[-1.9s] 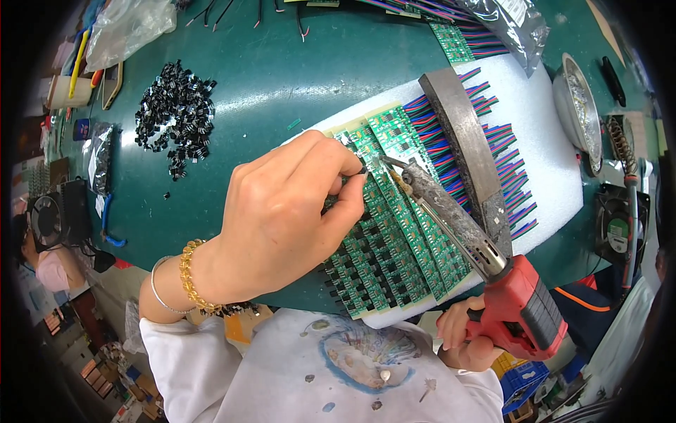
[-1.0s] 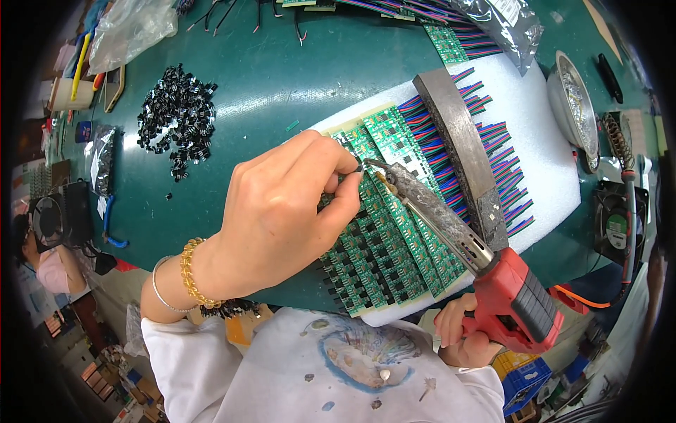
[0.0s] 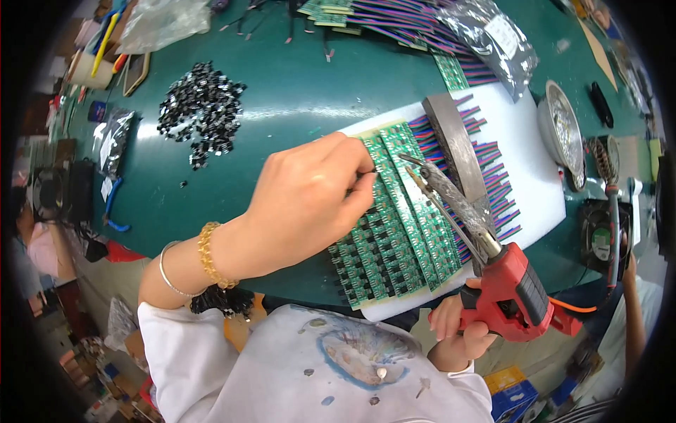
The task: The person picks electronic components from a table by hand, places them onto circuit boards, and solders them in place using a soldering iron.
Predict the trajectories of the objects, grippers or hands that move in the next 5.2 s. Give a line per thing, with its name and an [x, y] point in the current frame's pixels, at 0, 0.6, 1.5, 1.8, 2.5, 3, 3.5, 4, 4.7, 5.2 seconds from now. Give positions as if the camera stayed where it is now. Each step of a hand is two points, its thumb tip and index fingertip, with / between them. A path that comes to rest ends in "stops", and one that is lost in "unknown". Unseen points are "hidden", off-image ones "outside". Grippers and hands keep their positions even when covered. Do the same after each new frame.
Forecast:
red soldering gun: [504, 271] [506, 269] [438, 253] [449, 247] [429, 224] [448, 219] [449, 230] [466, 239] [486, 258] [494, 273]
left hand: [363, 176]/[359, 173] [363, 177]/[357, 172] [219, 111]/[218, 108] [234, 121]/[233, 117] [375, 305]/[389, 312] [373, 296]/[391, 308] [375, 298]/[394, 312] [387, 309]/[405, 318] [373, 317]/[401, 308] [372, 319]/[402, 307]
right hand: [476, 334]/[464, 270] [489, 328]/[476, 270] [417, 322]/[425, 291] [428, 320]/[442, 282] [384, 312]/[411, 277] [392, 312]/[417, 275] [391, 303]/[403, 289] [403, 302]/[417, 281] [412, 306]/[457, 266] [413, 315]/[454, 276]

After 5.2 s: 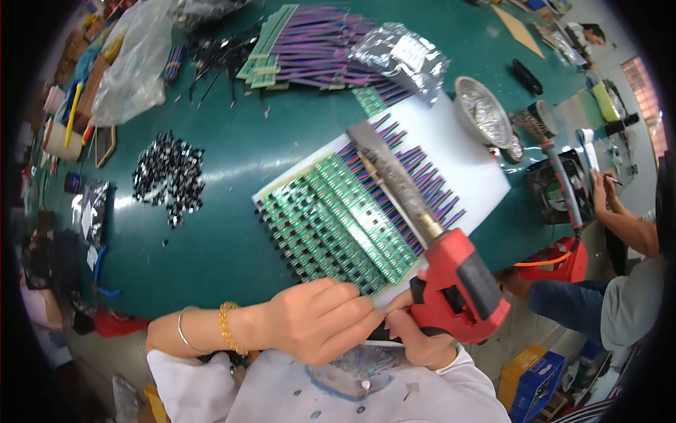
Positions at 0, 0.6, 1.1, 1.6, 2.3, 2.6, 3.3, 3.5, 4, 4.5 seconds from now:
red soldering gun: [449, 257] [470, 277] [457, 280] [454, 289] [458, 287] [465, 287] [447, 282] [541, 193] [516, 204] hidden
small black electronic component: hidden [327, 211] [324, 211] [324, 212] [325, 212] [326, 213] [299, 216] [307, 211] hidden hidden
left hand: [351, 325]/[371, 306] [316, 216]/[314, 212] [311, 218]/[312, 214] [309, 219]/[312, 213] [309, 219]/[311, 213] [309, 220]/[312, 215] [290, 222]/[291, 218] [299, 215]/[298, 214] [284, 218]/[281, 204] [179, 179]/[171, 171]
right hand: [390, 316]/[412, 269] [452, 331]/[442, 277] [460, 333]/[434, 287] [443, 351]/[420, 311] [453, 352]/[421, 308] [438, 349]/[438, 340] [421, 345]/[421, 318] [519, 240]/[520, 230] [515, 255]/[491, 223] unknown

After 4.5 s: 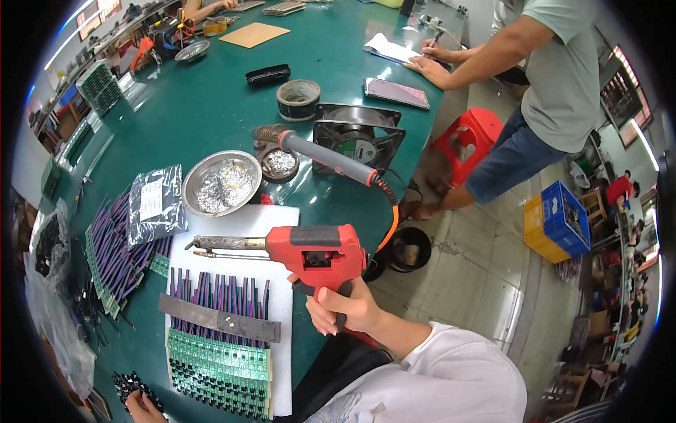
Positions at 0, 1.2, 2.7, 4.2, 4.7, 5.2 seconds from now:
red soldering gun: hidden [234, 310] [218, 365] [314, 307] [341, 317] [338, 326]
left hand: [144, 393]/[138, 391] [158, 402]/[148, 395] [264, 407]/[259, 402] [210, 371]/[202, 372] stops

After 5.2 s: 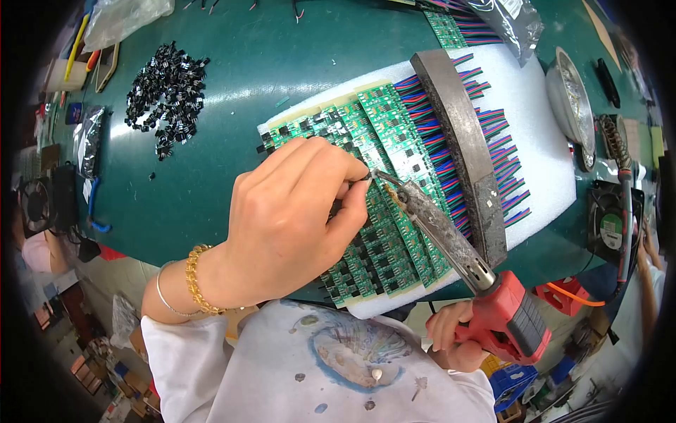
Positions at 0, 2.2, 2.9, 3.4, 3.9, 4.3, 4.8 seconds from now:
red soldering gun: [496, 301] [502, 302] [488, 262] [539, 200] [527, 203] [521, 210] [533, 210]
left hand: [350, 181]/[358, 177] [351, 182]/[355, 178] [321, 177]/[317, 161] [321, 168]/[311, 150] [308, 164]/[295, 147] [309, 169]/[298, 156] [317, 168]/[304, 153]
right hand: [467, 367]/[450, 314] [467, 367]/[460, 302] [467, 315]/[462, 312] [521, 268]/[498, 261] [505, 270]/[495, 261] [501, 275]/[498, 260] [508, 272]/[501, 249]

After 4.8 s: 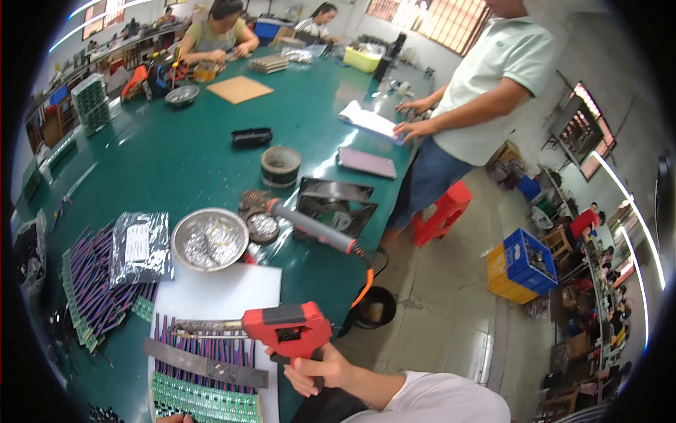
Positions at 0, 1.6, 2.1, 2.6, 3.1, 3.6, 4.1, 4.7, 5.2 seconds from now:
red soldering gun: [259, 324] [302, 292] [293, 297] [292, 289] [284, 298] [272, 378] [269, 370] [277, 355] [309, 364]
left hand: [187, 419]/[180, 417] [201, 416]/[190, 416] [195, 413]/[189, 414] unknown
right hand: [292, 363]/[278, 357] [341, 331]/[297, 320] [336, 331]/[293, 321] [328, 323]/[290, 312] [326, 334]/[284, 325] outside/[270, 399] outside/[271, 393] outside/[276, 382] [339, 412]/[301, 386]

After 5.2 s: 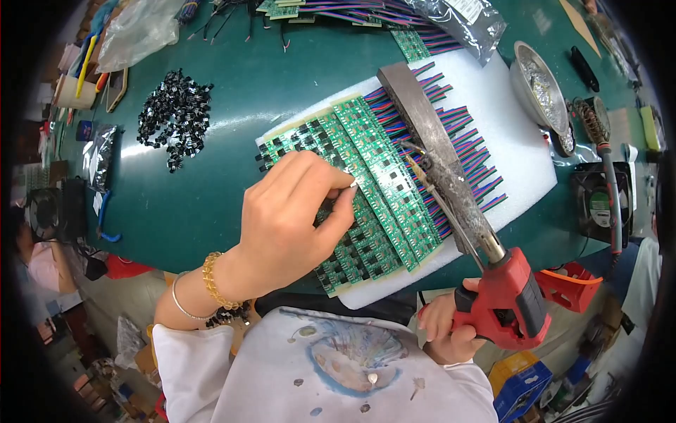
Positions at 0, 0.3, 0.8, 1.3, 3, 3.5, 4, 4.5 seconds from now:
red soldering gun: [505, 277] [491, 291] [484, 291] [496, 290] [487, 291] [496, 287] [508, 279] [523, 256]
left hand: [339, 191]/[340, 186] [337, 192]/[337, 189] [334, 195]/[337, 188] [331, 193]/[338, 184] [331, 194]/[336, 187] [336, 192]/[337, 187] [344, 187]/[340, 184] [331, 183]/[317, 177]
right hand: [457, 338]/[465, 280] [468, 352]/[456, 289] [465, 357]/[442, 309] [480, 354]/[457, 297] [468, 357]/[452, 290] [471, 354]/[456, 288] [483, 342]/[469, 279] [506, 318]/[487, 259]

